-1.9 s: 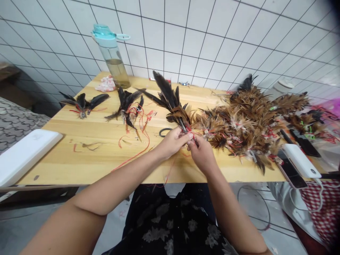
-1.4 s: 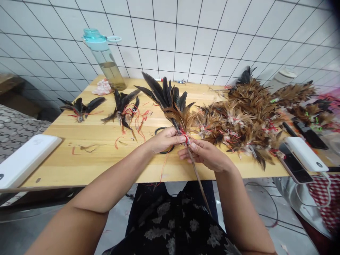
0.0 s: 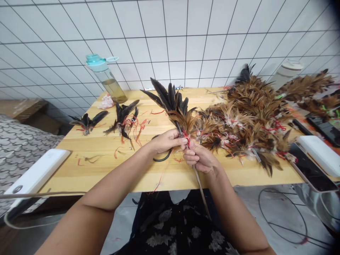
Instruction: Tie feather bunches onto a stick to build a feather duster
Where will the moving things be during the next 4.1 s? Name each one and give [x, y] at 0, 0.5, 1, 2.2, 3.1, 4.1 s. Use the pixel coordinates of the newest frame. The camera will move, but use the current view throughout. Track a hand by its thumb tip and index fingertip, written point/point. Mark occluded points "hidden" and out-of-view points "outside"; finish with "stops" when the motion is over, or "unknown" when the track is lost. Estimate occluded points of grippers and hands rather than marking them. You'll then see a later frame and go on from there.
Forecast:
feather duster on a stick: [182, 122] [189, 120] [192, 118] [207, 118] [194, 116] [188, 123]
red binding string: [165, 169] [170, 164] [169, 157] [185, 170] [179, 167] [176, 170]
small brown feather bunch: hidden hidden hidden [189, 120] [187, 123] [187, 129]
left hand: [189, 141]/[184, 145] [184, 130]/[184, 134] [179, 127]/[178, 132] [178, 128]/[176, 128] [193, 136]/[191, 137] [194, 143]/[188, 146]
right hand: [188, 140]/[184, 149] [191, 134]/[189, 139] [192, 136]/[191, 137] [207, 136]/[208, 140] [196, 133]/[199, 139] [193, 137]/[191, 148]

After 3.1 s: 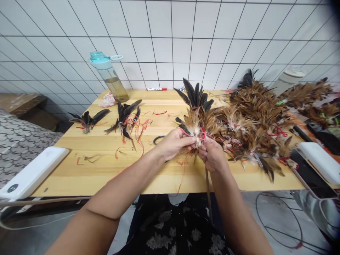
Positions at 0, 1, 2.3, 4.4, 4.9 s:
feather duster on a stick: [199, 119] [193, 126] [195, 124] [164, 176] [161, 180]
red binding string: [183, 170] [180, 173] [159, 181] hidden hidden
small brown feather bunch: [192, 126] [192, 131] [194, 135] hidden hidden
left hand: [198, 140]/[195, 140] [199, 146]/[192, 149] [191, 149]/[190, 154] unknown
right hand: [200, 136]/[202, 142] [198, 140]/[194, 151] [203, 145]/[201, 150] [220, 181]/[200, 183] [213, 184]/[198, 191]

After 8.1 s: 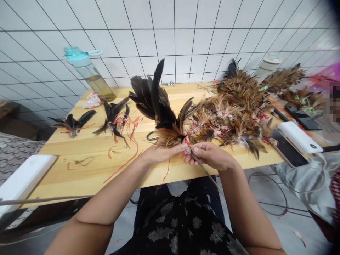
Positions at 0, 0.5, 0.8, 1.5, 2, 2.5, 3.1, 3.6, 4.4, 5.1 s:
feather duster on a stick: [170, 126] [169, 133] [167, 133] [183, 112] [181, 115] [196, 113] [220, 113] [235, 115] [203, 119] [198, 121]
red binding string: [168, 169] [166, 170] [165, 170] [166, 172] [166, 168] [170, 163] [183, 157] [208, 159] [195, 162] [194, 164]
small brown feather bunch: hidden hidden hidden hidden hidden hidden hidden [193, 135] [198, 126] [202, 130]
left hand: [187, 144]/[187, 154] [184, 159]/[185, 154] [182, 158]/[183, 153] [196, 133]/[191, 139] [196, 136]/[191, 136] [192, 129]/[189, 129] [201, 134]/[201, 139] [187, 129]/[195, 130] [209, 131]/[204, 136] [199, 134]/[198, 133]
right hand: [191, 150]/[185, 158] [194, 163]/[177, 178] [191, 159]/[177, 177] [191, 138]/[190, 149] [196, 139]/[191, 153] [199, 139]/[194, 146] [219, 134]/[212, 135] [232, 139]/[224, 139] [207, 137]/[203, 142] [202, 138]/[204, 149]

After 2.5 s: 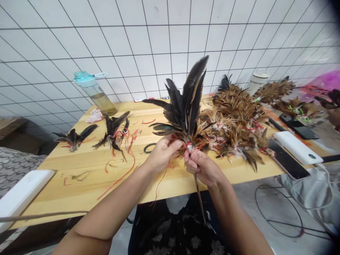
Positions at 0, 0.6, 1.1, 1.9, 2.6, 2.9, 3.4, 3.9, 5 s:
feather duster on a stick: [187, 127] [211, 126] [225, 127] [195, 131] [191, 134] [191, 134] [191, 132] [203, 128] [211, 124]
red binding string: [162, 177] [175, 171] [201, 172] [189, 176] [188, 178] [187, 178] [187, 175] [191, 170] [191, 172]
small brown feather bunch: hidden hidden [188, 147] [190, 139] [195, 143] [195, 142] [195, 140] [205, 136] hidden
left hand: [184, 142]/[181, 142] [193, 147]/[193, 151] [183, 141]/[190, 142] [201, 144]/[197, 148] [192, 147]/[192, 145] [188, 149]/[191, 146] [192, 142]/[185, 139] [196, 152]/[199, 151] [193, 143]/[196, 141]
right hand: [191, 152]/[187, 159] [211, 146]/[205, 147] [224, 151]/[217, 151] [200, 149]/[197, 155] [195, 151]/[198, 162] [195, 151]/[197, 165] [194, 152]/[195, 161] [203, 148]/[204, 155] [210, 146]/[205, 149]

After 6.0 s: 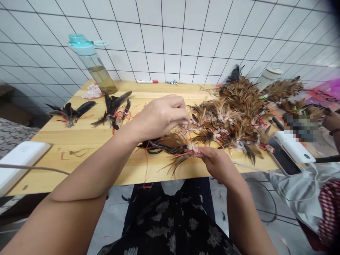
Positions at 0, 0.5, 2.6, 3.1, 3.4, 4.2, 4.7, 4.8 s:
feather duster on a stick: [175, 146] [181, 146] [178, 145] [202, 124] [206, 124] [189, 118] [194, 120] [194, 119]
red binding string: [188, 133] [144, 134] hidden [189, 153] [194, 156] [195, 163] stops
left hand: [187, 120]/[187, 125] [167, 114]/[164, 115] unknown
right hand: [202, 155]/[192, 156] [215, 158]/[209, 164] [209, 166]/[212, 181] [208, 152]/[200, 162] [213, 149]/[210, 163] [208, 143]/[204, 150] stops

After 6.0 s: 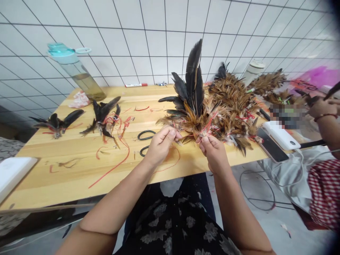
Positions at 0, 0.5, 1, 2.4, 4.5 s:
feather duster on a stick: [198, 117] [189, 124] [172, 159] [285, 124] [183, 131]
red binding string: [178, 154] [140, 171] [168, 127] [171, 122] [184, 164]
left hand: [176, 132]/[180, 139] [173, 138]/[173, 142] [162, 109]/[160, 111] [121, 115]/[120, 119] [192, 150]/[191, 153]
right hand: [202, 136]/[198, 143] [206, 142]/[204, 145] [211, 164]/[206, 170] [277, 151]/[276, 161] [205, 152]/[202, 166]

